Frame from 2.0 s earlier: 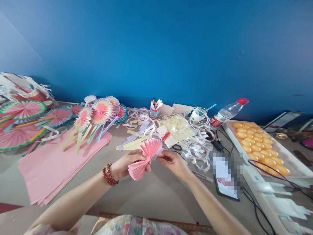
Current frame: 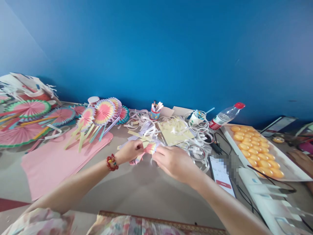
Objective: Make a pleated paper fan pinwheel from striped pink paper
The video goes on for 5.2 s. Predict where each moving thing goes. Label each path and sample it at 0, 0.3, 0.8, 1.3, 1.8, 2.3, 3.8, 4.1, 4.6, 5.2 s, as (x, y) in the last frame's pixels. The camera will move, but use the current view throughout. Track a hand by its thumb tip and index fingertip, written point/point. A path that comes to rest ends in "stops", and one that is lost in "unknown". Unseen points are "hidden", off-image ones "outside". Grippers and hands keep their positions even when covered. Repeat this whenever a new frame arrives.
pleated pink paper fan: (145, 151) (147, 154) (156, 168) (152, 156) (144, 143) (144, 143) (150, 150) (144, 140) (146, 140) (147, 149)
white card wound with red thread: hidden hidden (171, 163) (169, 167) hidden hidden (165, 163) hidden hidden hidden
left hand: (145, 151)/(143, 153) (144, 155)/(143, 157) (148, 163)/(147, 168) (147, 154)/(146, 158) (144, 142)/(143, 146) (145, 143)/(142, 146) (145, 149)/(144, 152) (144, 141)/(141, 145) (142, 144)/(141, 145) (142, 148)/(141, 153)
right hand: (158, 158)/(157, 160) (156, 153)/(156, 155) (151, 145)/(152, 147) (151, 154)/(154, 158) (154, 154)/(157, 160) (155, 156)/(158, 162) (151, 150)/(154, 154) (151, 153)/(155, 158) (151, 155)/(153, 160) (152, 157)/(153, 161)

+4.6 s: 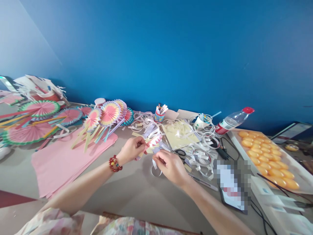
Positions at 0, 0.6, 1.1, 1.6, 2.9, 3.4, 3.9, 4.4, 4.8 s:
pleated pink paper fan: (150, 143) (151, 152) (161, 173) (155, 151) (148, 144) (157, 167) (158, 165) (156, 161) (157, 161)
left hand: (147, 146)/(145, 148) (146, 151)/(145, 156) (152, 163)/(151, 169) (149, 150)/(149, 153) (141, 143)/(142, 146) (150, 160)/(148, 163) (148, 158)/(149, 162) (148, 156)/(148, 160) (147, 155)/(148, 159)
right hand: (155, 158)/(158, 164) (157, 160)/(158, 165) (155, 150)/(157, 152) (156, 155)/(158, 158) (157, 156)/(156, 160) (156, 140)/(155, 143) (151, 141)/(151, 143) (158, 139)/(159, 142) (162, 140)/(162, 142)

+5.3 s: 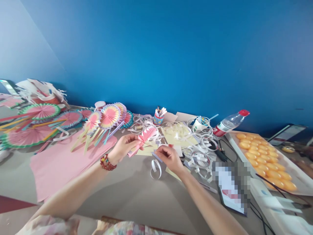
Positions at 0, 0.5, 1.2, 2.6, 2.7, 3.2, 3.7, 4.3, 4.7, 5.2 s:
pleated pink paper fan: (143, 140) (147, 140) (150, 152) (156, 166) (156, 166) (158, 170) (146, 142) (146, 151) (147, 154) (148, 164)
left hand: (142, 140)/(142, 143) (144, 143)/(143, 145) (143, 151)/(141, 156) (146, 159)/(147, 164) (146, 159)/(147, 163) (150, 162)/(150, 166) (144, 145)/(143, 146) (146, 151)/(145, 152) (148, 154)/(146, 156) (149, 163)/(151, 166)
right hand: (155, 152)/(157, 156) (155, 157)/(157, 162) (160, 155)/(160, 159) (153, 144)/(153, 146) (154, 143)/(153, 146) (154, 145)/(156, 147) (154, 157)/(156, 162) (157, 160)/(157, 164) (158, 161)/(155, 165) (160, 163)/(162, 170)

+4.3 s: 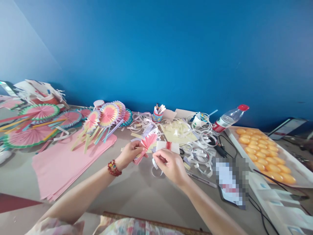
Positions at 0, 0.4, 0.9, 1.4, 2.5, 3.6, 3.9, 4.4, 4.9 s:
pleated pink paper fan: (146, 148) (146, 151) (147, 161) (146, 165) (147, 171) (148, 178) (146, 176) (147, 173) (145, 175)
left hand: (145, 148)/(145, 149) (148, 151)/(145, 152) (149, 160)/(151, 162) (148, 164)/(151, 167) (148, 167)/(152, 170) (146, 178)/(150, 177) (147, 174)/(147, 174) (144, 170)/(145, 173) (143, 169)/(144, 170)
right hand: (157, 156)/(156, 161) (157, 157)/(154, 161) (159, 159)/(161, 165) (157, 163)/(157, 159) (158, 170)/(157, 174) (153, 176)/(152, 180) (151, 174)/(153, 178) (150, 171)/(151, 174) (151, 175)/(152, 178)

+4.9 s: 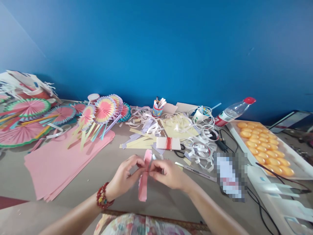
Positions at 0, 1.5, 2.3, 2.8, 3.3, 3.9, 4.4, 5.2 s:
pleated pink paper fan: (145, 173) (142, 170) (143, 172) (142, 173) (143, 172) (144, 172) (146, 173) (143, 164)
left hand: (143, 167)/(144, 168) (146, 164)/(146, 166) (147, 164)/(146, 168) (146, 166)/(146, 170) (145, 168)/(150, 171) (143, 168)/(151, 169) (144, 166)/(150, 167) (138, 158)/(138, 159)
right hand: (152, 173)/(152, 176) (154, 162)/(147, 164) (151, 168)/(153, 167) (149, 173)/(149, 175) (150, 168)/(149, 169) (148, 170)/(148, 172) (148, 167)/(147, 169) (152, 168)/(155, 173)

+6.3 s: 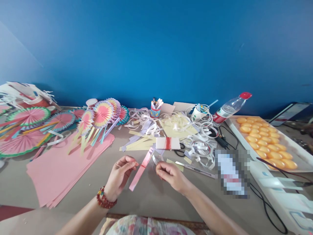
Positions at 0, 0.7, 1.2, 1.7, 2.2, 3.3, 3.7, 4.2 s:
left hand: (136, 162)/(133, 163) (139, 163)/(142, 164) (143, 162)/(144, 163) (146, 165)/(147, 168) (145, 163)/(146, 164) (144, 165)/(145, 169) (148, 170)/(147, 171) (144, 165)/(146, 169)
right hand: (156, 170)/(160, 177) (155, 168)/(155, 172) (153, 168)/(154, 171) (150, 164)/(149, 168) (149, 166)/(149, 167) (151, 164)/(152, 169) stops

